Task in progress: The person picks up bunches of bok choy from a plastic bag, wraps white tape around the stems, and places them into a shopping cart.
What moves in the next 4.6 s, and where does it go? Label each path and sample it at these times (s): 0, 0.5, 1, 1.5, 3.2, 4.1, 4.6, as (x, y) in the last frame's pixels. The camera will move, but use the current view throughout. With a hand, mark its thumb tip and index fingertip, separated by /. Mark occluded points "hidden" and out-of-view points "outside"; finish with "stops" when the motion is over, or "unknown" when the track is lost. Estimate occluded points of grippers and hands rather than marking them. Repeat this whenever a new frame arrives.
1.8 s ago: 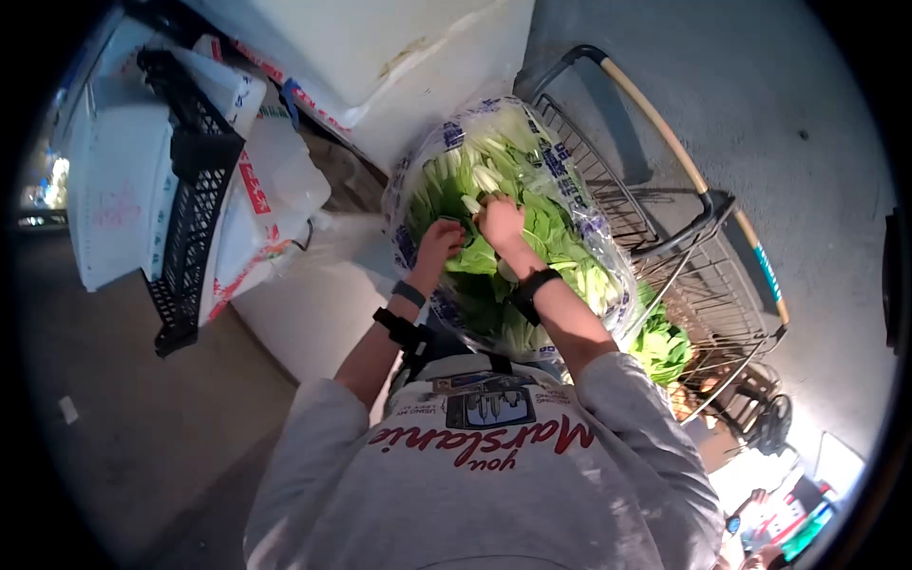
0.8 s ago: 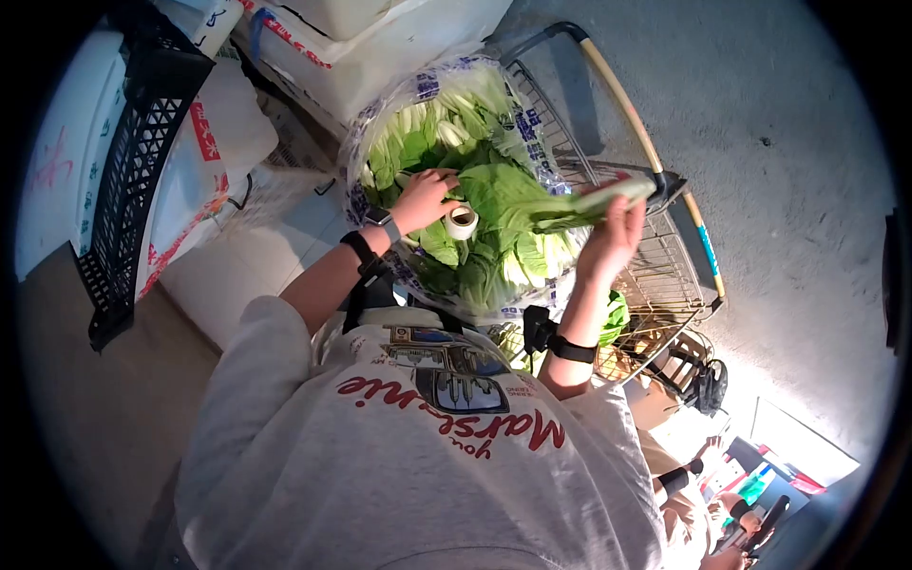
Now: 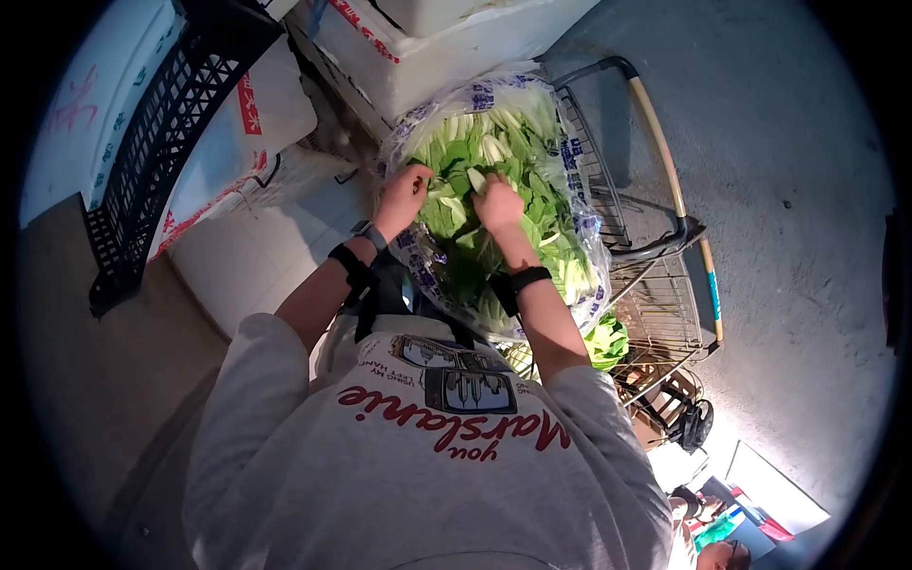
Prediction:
bunch of bok choy: hidden (461, 213) (464, 225) (497, 264) (509, 244) (367, 258) (380, 252)
single bok choy head: (484, 214) (560, 255) (578, 275) (578, 275) hidden hidden hidden
left hand: (425, 180)/(431, 168) (436, 189)/(438, 177) (452, 208)/(455, 193) (447, 205)/(455, 185) (520, 260)/(533, 224) (386, 235)/(381, 221) (404, 230)/(399, 219)
right hand: (470, 191)/(487, 176) (570, 251)/(593, 239) (464, 214)/(481, 183) (507, 259)/(518, 236) (576, 260)/(567, 223) (493, 145)/(499, 133) (497, 104)/(505, 89)

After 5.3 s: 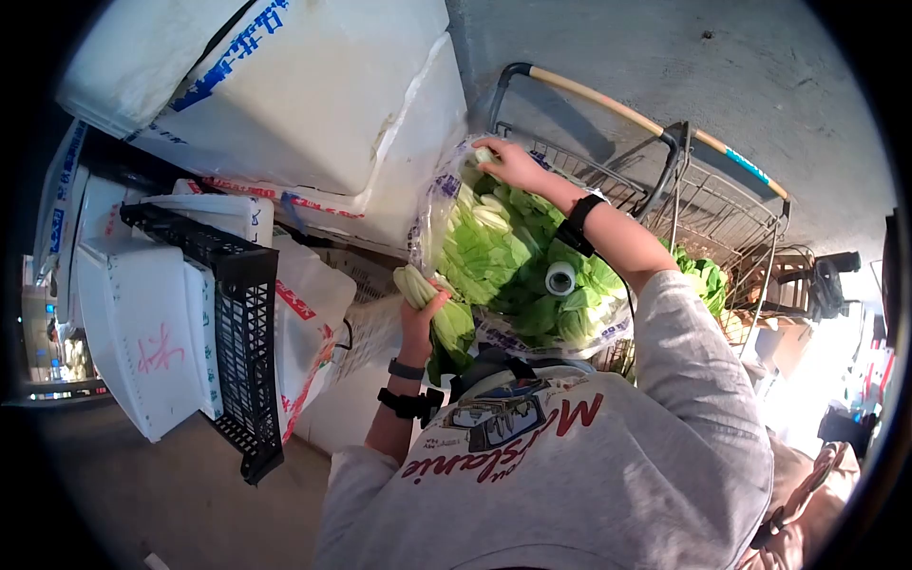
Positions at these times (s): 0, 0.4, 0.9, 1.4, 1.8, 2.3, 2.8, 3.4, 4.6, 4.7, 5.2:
bunch of bok choy: (439, 313) (444, 309) (458, 305) (479, 299) (530, 278) (523, 273) (525, 300) (516, 308) (531, 304) (530, 304) (538, 326)
left hand: (443, 292)/(435, 281) (447, 284)/(442, 275) (465, 278)/(457, 269) (482, 280)/(475, 266) (557, 286)/(551, 264) (537, 268)/(540, 253) (539, 296)/(539, 280) (534, 301)/(528, 278) (550, 295)/(540, 273) (547, 295)/(536, 274) (558, 337)/(554, 310)
right hand: (482, 163)/(474, 141) (498, 164)/(491, 136) (481, 217)/(479, 209) (502, 227)/(495, 212) (608, 314)/(616, 312) (621, 309)/(624, 307) (623, 296)/(629, 279) (549, 253)/(547, 239) (618, 290)/(615, 277) (615, 292)/(613, 277) (597, 328)/(590, 325)

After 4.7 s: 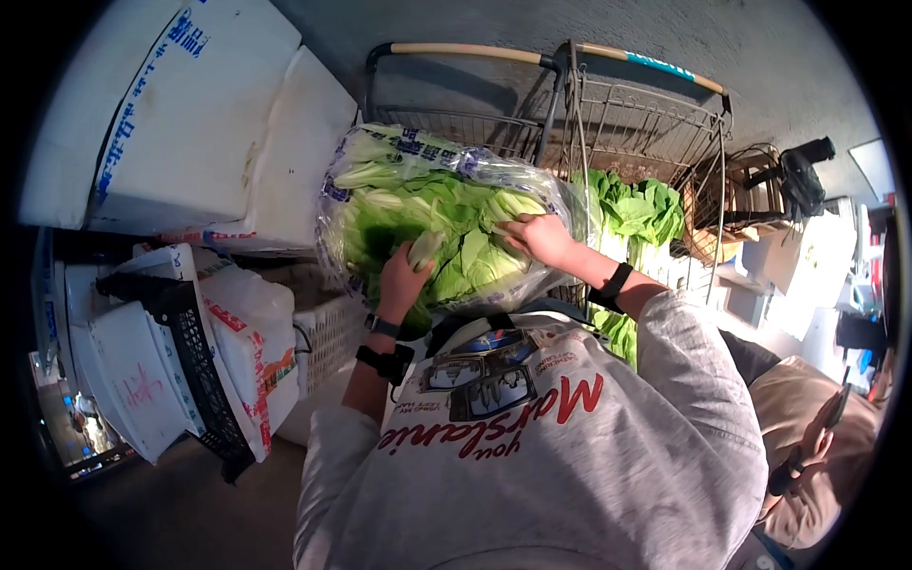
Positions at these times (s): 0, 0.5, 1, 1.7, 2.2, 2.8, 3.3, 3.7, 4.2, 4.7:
bunch of bok choy: (418, 271) (438, 291) (427, 334) (395, 329) (386, 271) (394, 268) (363, 311) (372, 318) (383, 311) (382, 314)
left hand: (433, 258)/(417, 240) (459, 297)/(453, 270) (474, 339)/(473, 329) (410, 317)/(400, 304) (380, 237)/(367, 224) (396, 246)/(369, 228) (339, 288)/(325, 283) (368, 301)/(345, 298) (376, 293)/(344, 288) (363, 292)/(348, 285)
right hand: (509, 237)/(504, 222) (511, 279)/(503, 277) (496, 304)/(481, 301) (419, 224)/(398, 206) (380, 205)/(376, 179) (373, 227)/(363, 212) (502, 264)/(481, 271) (487, 291)/(499, 290) (501, 280)/(489, 284) (423, 167)/(412, 152)

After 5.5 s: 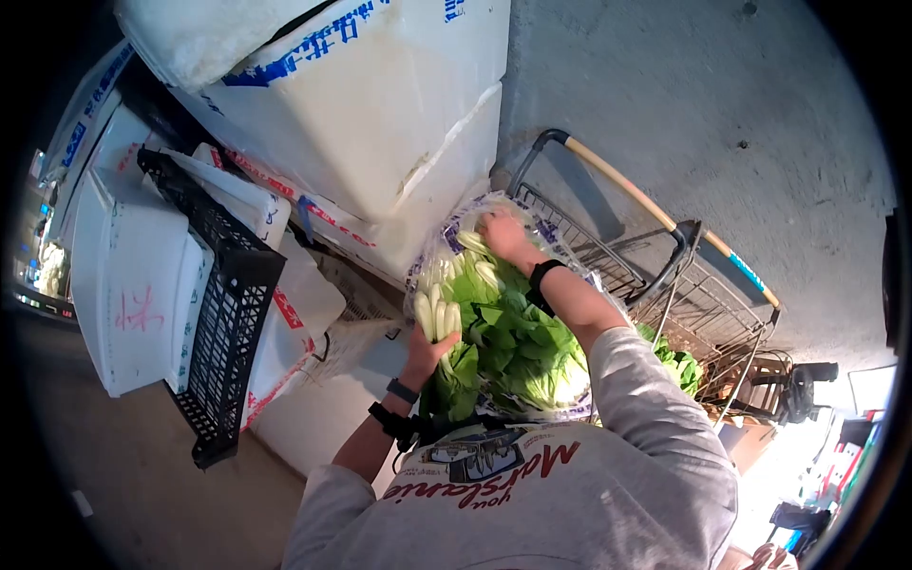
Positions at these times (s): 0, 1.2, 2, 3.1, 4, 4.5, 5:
bunch of bok choy: (446, 349) (440, 359) (563, 314) (511, 333) (444, 360) (408, 345) (440, 346)
left hand: (454, 330)/(444, 311) (445, 337)/(433, 312) (586, 299)/(582, 264) (519, 303)/(508, 268) (435, 328)/(425, 304) (371, 309)/(395, 288) (424, 323)/(440, 300)
right hand: (486, 225)/(488, 216) (548, 328)/(536, 279) (620, 245)/(611, 225) (546, 269)/(549, 240) (439, 314)/(447, 290) (574, 307)/(584, 317) (621, 313)/(616, 306)

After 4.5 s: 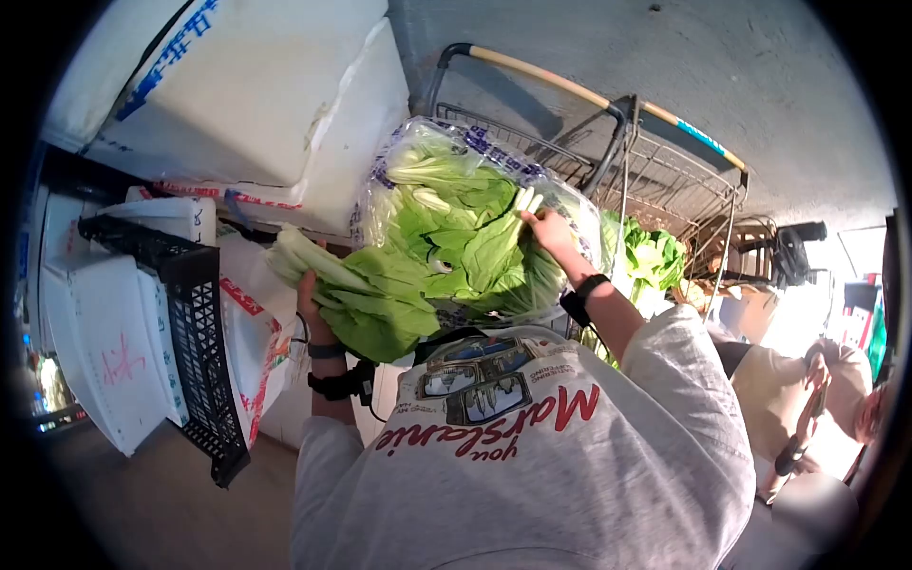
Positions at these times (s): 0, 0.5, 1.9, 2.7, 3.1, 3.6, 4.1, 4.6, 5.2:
bunch of bok choy: (356, 289) (385, 279) (434, 279) (375, 289) (395, 287) (411, 274) (418, 278) (419, 274) (379, 302)
left hand: (309, 266)/(328, 238) (359, 260)/(373, 234) (442, 288)/(414, 241) (354, 270)/(363, 253) (380, 270)/(388, 254) (400, 266)/(400, 243) (407, 268)/(414, 246) (427, 271)/(418, 243) (372, 292)/(367, 270)
right hand: (523, 206)/(538, 215) (562, 191)/(556, 186) (406, 266)/(407, 209) (513, 189)/(525, 198) (521, 203)/(523, 197) (535, 176)/(526, 168) (495, 180)/(481, 165) (417, 206)/(393, 205) (372, 230)/(361, 222)

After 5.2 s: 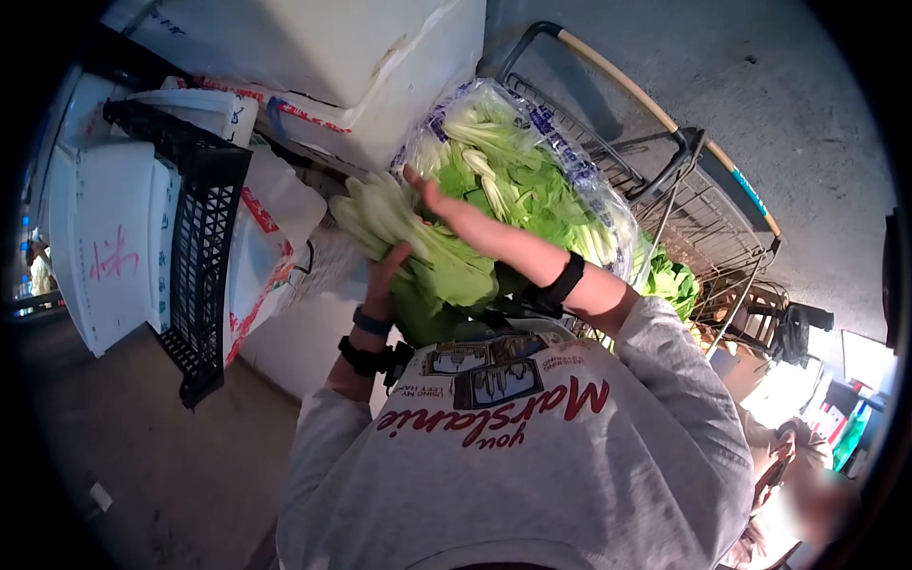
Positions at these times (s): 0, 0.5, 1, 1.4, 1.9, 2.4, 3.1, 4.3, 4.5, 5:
bunch of bok choy: (410, 252) (360, 272) (375, 268) (385, 257) (443, 245) (463, 244) (459, 235) (468, 243) (476, 237) (476, 237)
white tape roll: hidden (473, 227) (476, 209) (480, 185) (523, 182) (511, 192) (494, 176) (499, 225) hidden hidden
left hand: (406, 240)/(404, 216) (332, 262)/(347, 239) (351, 252)/(365, 234) (363, 251)/(371, 220) (438, 265)/(454, 205) (453, 251)/(462, 215) (447, 230)/(462, 205) (487, 239)/(464, 192) (487, 243)/(455, 193) (482, 251)/(449, 202)
right hand: (429, 176)/(413, 165) (482, 241)/(473, 214) (467, 232)/(467, 210) (487, 197)/(479, 153) (548, 211)/(531, 135) (525, 189)/(512, 157) (506, 183)/(506, 179) (504, 227)/(494, 177) (500, 225)/(490, 185) (493, 238)/(483, 209)

